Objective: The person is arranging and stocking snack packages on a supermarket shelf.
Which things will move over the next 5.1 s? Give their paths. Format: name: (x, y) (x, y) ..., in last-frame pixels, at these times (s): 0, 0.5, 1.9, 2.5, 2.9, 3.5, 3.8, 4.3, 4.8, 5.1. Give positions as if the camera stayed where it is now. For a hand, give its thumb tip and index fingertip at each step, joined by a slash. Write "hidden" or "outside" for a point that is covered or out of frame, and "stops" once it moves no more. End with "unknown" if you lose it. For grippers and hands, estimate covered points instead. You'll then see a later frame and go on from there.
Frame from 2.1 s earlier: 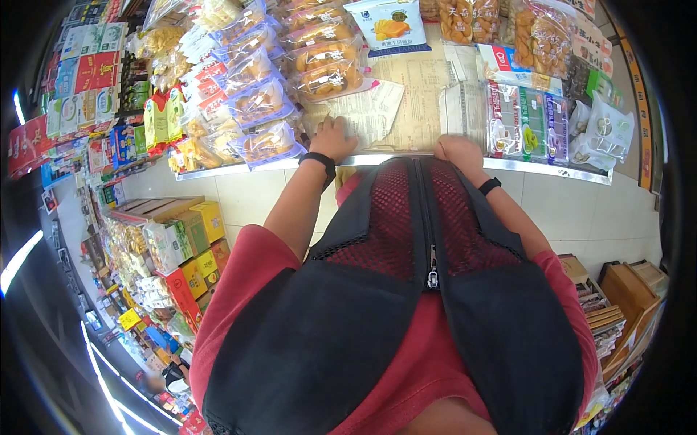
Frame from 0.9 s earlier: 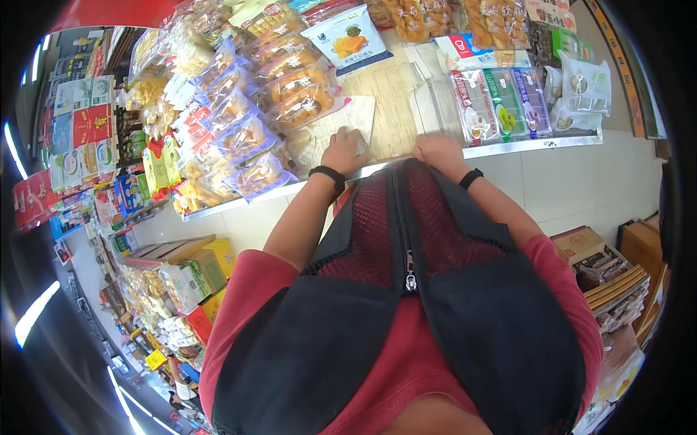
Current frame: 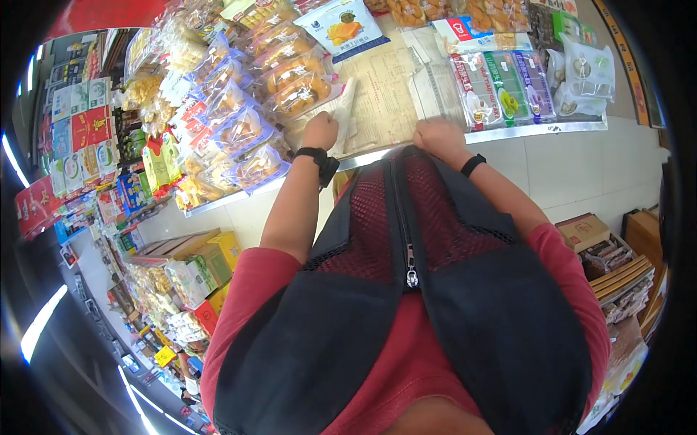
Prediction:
left hand: (332, 121)/(329, 123) (336, 124)/(331, 126) (387, 128)/(383, 127) (341, 136)/(341, 138) (332, 184)/(331, 185) (324, 218)/(323, 216) (322, 217)/(322, 215) (302, 191)/(302, 197) (269, 178)/(247, 154) (267, 181)/(255, 164)

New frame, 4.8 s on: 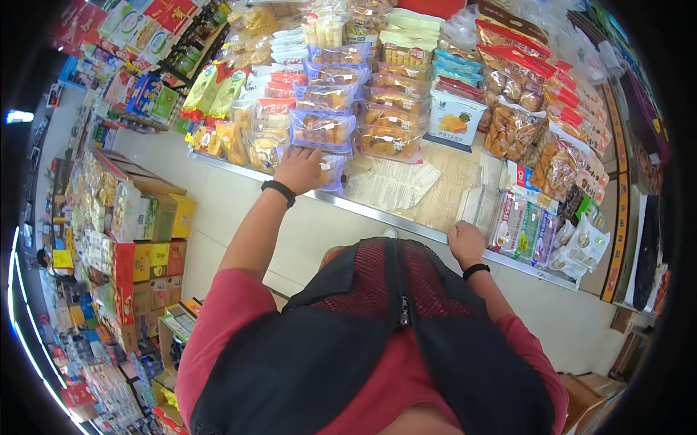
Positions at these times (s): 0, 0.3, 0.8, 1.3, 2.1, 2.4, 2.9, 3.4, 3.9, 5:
purple-edged pastry pack: (316, 171) (316, 172) (353, 170) (435, 206) (436, 213) (431, 210) (431, 210) (434, 208) stops
purple-edged pastry pack: (322, 129) (322, 129) (322, 129) (322, 129) (322, 129) (322, 129) (331, 129) (434, 136) (444, 176) (457, 170)
left hand: (321, 184)/(318, 151) (316, 185)/(316, 164) (353, 180)/(350, 162) (432, 214)/(430, 196) (428, 220)/(439, 206) (400, 156)/(399, 129) (330, 142)/(336, 119) (434, 157)/(440, 129) (441, 194)/(451, 170) (324, 98)/(318, 80)
right hand: (455, 227)/(457, 231) (455, 228)/(458, 231) (456, 227)/(459, 232) (459, 226)/(467, 217) stops

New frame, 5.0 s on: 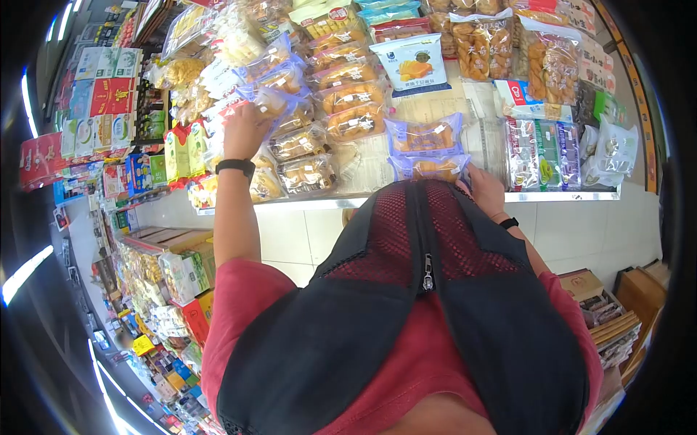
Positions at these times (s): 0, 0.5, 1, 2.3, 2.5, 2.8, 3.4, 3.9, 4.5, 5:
purple-edged pastry pack: (272, 108) (426, 61) (434, 93) stops
purple-edged pastry pack: (274, 82) (274, 82) (274, 82) (359, 67) (426, 114) (432, 134) (432, 128) stops
purple-edged pastry pack: (266, 60) (266, 60) (266, 60) (266, 60) (266, 60) (266, 60) (273, 62) (274, 62) (264, 44) (440, 65)
left hand: (266, 121)/(250, 108) (427, 81)/(422, 59) (432, 94)/(430, 80) (374, 86)/(363, 63) (440, 130)/(437, 104) (440, 153)/(445, 118) (295, 68)/(272, 47) (280, 77)/(268, 45) (278, 47)/(265, 25) (446, 97)/(452, 62)

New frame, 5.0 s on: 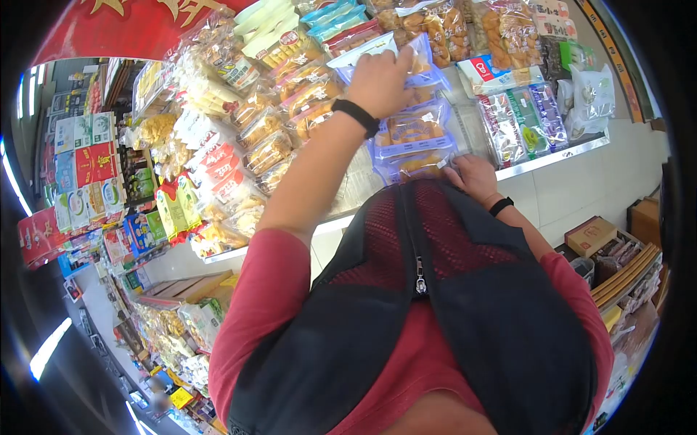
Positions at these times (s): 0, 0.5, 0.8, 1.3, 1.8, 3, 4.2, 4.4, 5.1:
purple-edged pastry pack: (399, 65) (394, 82) (397, 83) (400, 82) (402, 86) (235, 100) (230, 95) (230, 91) (229, 100)
left hand: (413, 96)/(410, 58) (390, 95)/(387, 65) (392, 95)/(386, 69) (395, 92)/(378, 68) (397, 93)/(385, 67) (220, 110)/(216, 98) (253, 108)/(240, 77) (249, 105)/(247, 78) (255, 107)/(259, 92)

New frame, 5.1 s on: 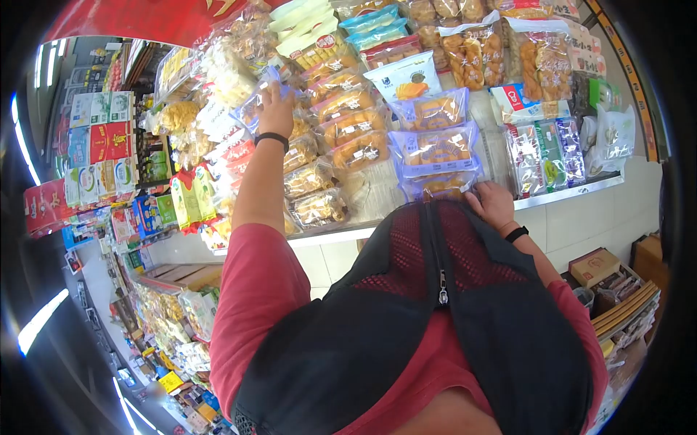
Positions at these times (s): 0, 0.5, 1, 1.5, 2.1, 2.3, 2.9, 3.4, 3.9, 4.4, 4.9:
purple-edged pastry pack: (431, 112) (431, 112) (431, 112) (431, 112) (431, 112) (431, 112) (431, 112) (435, 115) (425, 93) (284, 154) (283, 154)
purple-edged pastry pack: (436, 149) (436, 149) (436, 149) (438, 148) (278, 109) (274, 122) (272, 129) stops
left hand: (284, 108)/(290, 93) (290, 116)/(291, 102) (320, 110)/(310, 88) (442, 166)/(447, 125) (277, 131)/(262, 101) (274, 137)/(267, 109) (362, 111)/(364, 87) (436, 129)/(429, 106) (398, 114)/(390, 74) (285, 164)/(281, 135) (277, 159)/(279, 134)

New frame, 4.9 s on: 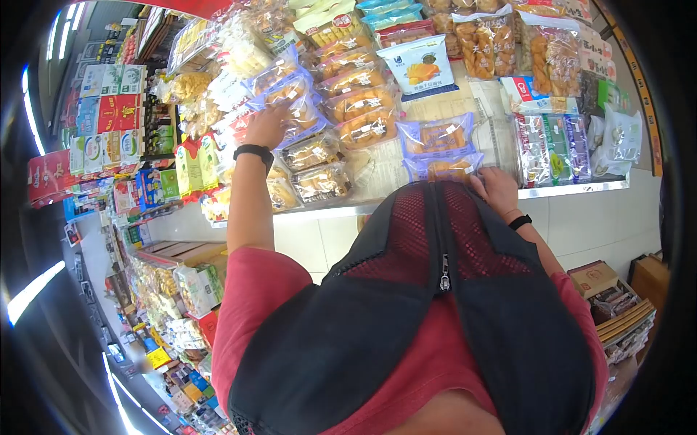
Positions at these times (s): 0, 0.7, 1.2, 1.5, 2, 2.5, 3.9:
purple-edged pastry pack: (444, 167) (444, 167) (444, 167) (443, 166) (441, 165) (440, 165) (319, 187)
purple-edged pastry pack: (437, 136) (437, 136) (439, 134) (452, 111) (301, 133) (305, 149) (304, 153)
left hand: (283, 128)/(288, 104) (331, 118)/(325, 88) (445, 151)/(444, 123) (459, 130)/(453, 94) (306, 148)/(301, 117) (316, 153)/(313, 125) (313, 195)/(318, 175)

